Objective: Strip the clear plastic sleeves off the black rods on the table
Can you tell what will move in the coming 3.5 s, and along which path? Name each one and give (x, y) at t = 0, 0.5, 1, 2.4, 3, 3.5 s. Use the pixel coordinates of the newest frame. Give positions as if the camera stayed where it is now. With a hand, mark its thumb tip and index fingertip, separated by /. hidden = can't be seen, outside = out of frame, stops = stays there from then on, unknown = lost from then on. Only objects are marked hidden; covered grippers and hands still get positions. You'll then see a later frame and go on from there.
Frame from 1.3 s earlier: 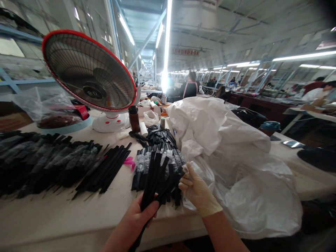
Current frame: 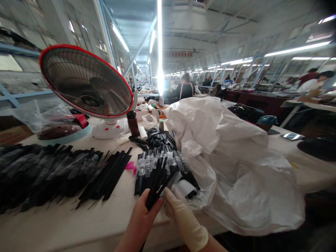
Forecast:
bunch of black rods: (154, 193) (134, 180) (139, 172) (156, 183) (127, 183) (137, 171)
clear plastic sleeves: (181, 189) (178, 186) hidden (187, 170) (190, 186) (186, 178)
left hand: (161, 198)/(158, 198) (145, 177)/(144, 176) (151, 169)/(149, 171) (160, 193)/(160, 189) (139, 180)/(138, 186) (149, 171)/(147, 173)

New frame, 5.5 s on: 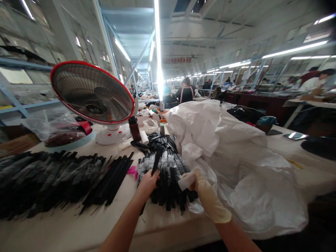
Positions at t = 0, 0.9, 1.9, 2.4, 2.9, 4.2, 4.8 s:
bunch of black rods: (153, 173) (152, 209) (157, 206) (153, 202) (155, 204) (164, 205) (183, 185)
clear plastic sleeves: (186, 181) (184, 177) (185, 177) (187, 174) (176, 188) (218, 170) (193, 188)
left hand: (159, 170)/(158, 176) (161, 214)/(157, 227) (164, 214)/(161, 229) (160, 200)/(161, 197) (162, 199)/(160, 209) (179, 201)/(181, 201) (187, 188)/(188, 189)
right hand: (193, 168)/(187, 179) (185, 177)/(182, 180) (187, 173)/(187, 185) (172, 188)/(172, 194) (169, 190)/(160, 193) (220, 175)/(220, 181) (192, 194)/(191, 202)

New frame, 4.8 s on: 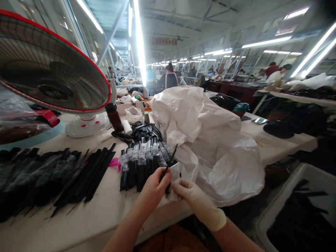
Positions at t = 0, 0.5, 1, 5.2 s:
bunch of black rods: (165, 173) (163, 193) (168, 195) hidden
clear plastic sleeves: (175, 175) (180, 166) (180, 166) hidden
left hand: (169, 176)/(171, 176) (163, 201)/(168, 208) (169, 201)/(172, 213) (170, 185)/(166, 188)
right hand: (174, 181)/(174, 188) (181, 162)/(180, 159) (180, 163)/(180, 160) (191, 169)/(188, 169)

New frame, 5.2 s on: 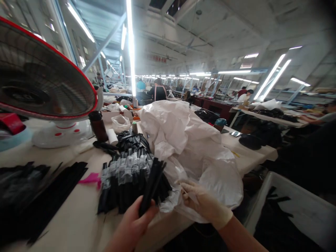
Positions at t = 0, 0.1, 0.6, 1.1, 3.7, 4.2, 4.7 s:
bunch of black rods: (150, 193) (154, 195) (166, 185) (154, 202) (83, 207) (104, 202) (130, 196)
clear plastic sleeve: (177, 189) (173, 201) (180, 206) (183, 181) (94, 189) (87, 192) (87, 192)
left hand: (158, 203)/(154, 207) (165, 199)/(161, 200) (173, 187)/(171, 186) (161, 213)/(156, 219) (97, 187)/(96, 187) unknown
right hand: (180, 184)/(177, 184) (174, 194)/(171, 194) (182, 212)/(184, 220) (191, 168)/(182, 174) (191, 162)/(189, 161) (185, 159)/(186, 161) (182, 173)/(185, 180)

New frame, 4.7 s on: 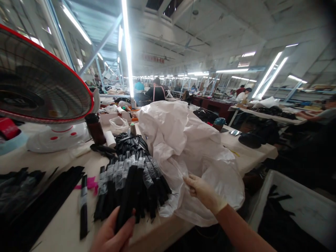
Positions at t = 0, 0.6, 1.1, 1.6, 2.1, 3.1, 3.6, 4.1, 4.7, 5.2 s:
bunch of black rods: (128, 203) (155, 211) (143, 212) (151, 213) (136, 216) (148, 208) (132, 216) (123, 221) (94, 233) (65, 227)
clear plastic sleeve: (184, 175) (166, 217) (156, 209) (163, 238) (173, 179) (171, 180) (156, 198) (147, 205) (115, 210) (79, 218)
left hand: (143, 212)/(139, 211) (165, 209)/(163, 203) (159, 201)/(152, 200) (155, 212)/(159, 209) (149, 225)/(145, 232) (158, 213)/(154, 220) (141, 220)/(136, 224) (136, 226)/(129, 234) (107, 220)/(105, 225) (81, 201)/(82, 203)
right hand: (182, 177)/(186, 184) (167, 240)/(163, 238) outside (163, 226)/(156, 243) (174, 172)/(174, 179) (163, 183)/(163, 190) (151, 214)/(148, 212) (157, 188)/(143, 193) (143, 202)/(137, 199) (191, 166)/(189, 165)

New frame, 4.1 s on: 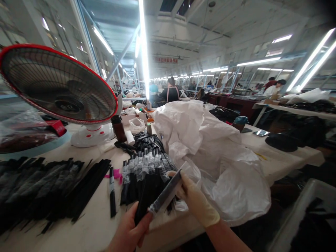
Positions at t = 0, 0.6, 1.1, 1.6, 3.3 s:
bunch of black rods: (145, 204) (123, 211) (100, 205) (111, 191) hidden
clear plastic sleeve: (112, 185) (112, 185) (112, 185) hidden (117, 175)
clear plastic sleeve: (165, 194) (138, 195) (109, 200) hidden (113, 177)
left hand: (156, 209)/(150, 216) (132, 203)/(131, 207) (111, 186)/(112, 189) (121, 177)/(120, 176) unknown
right hand: (174, 180)/(161, 184) (162, 191)/(156, 189) (206, 165)/(204, 164) (202, 172)/(198, 170) (106, 199)/(112, 191)

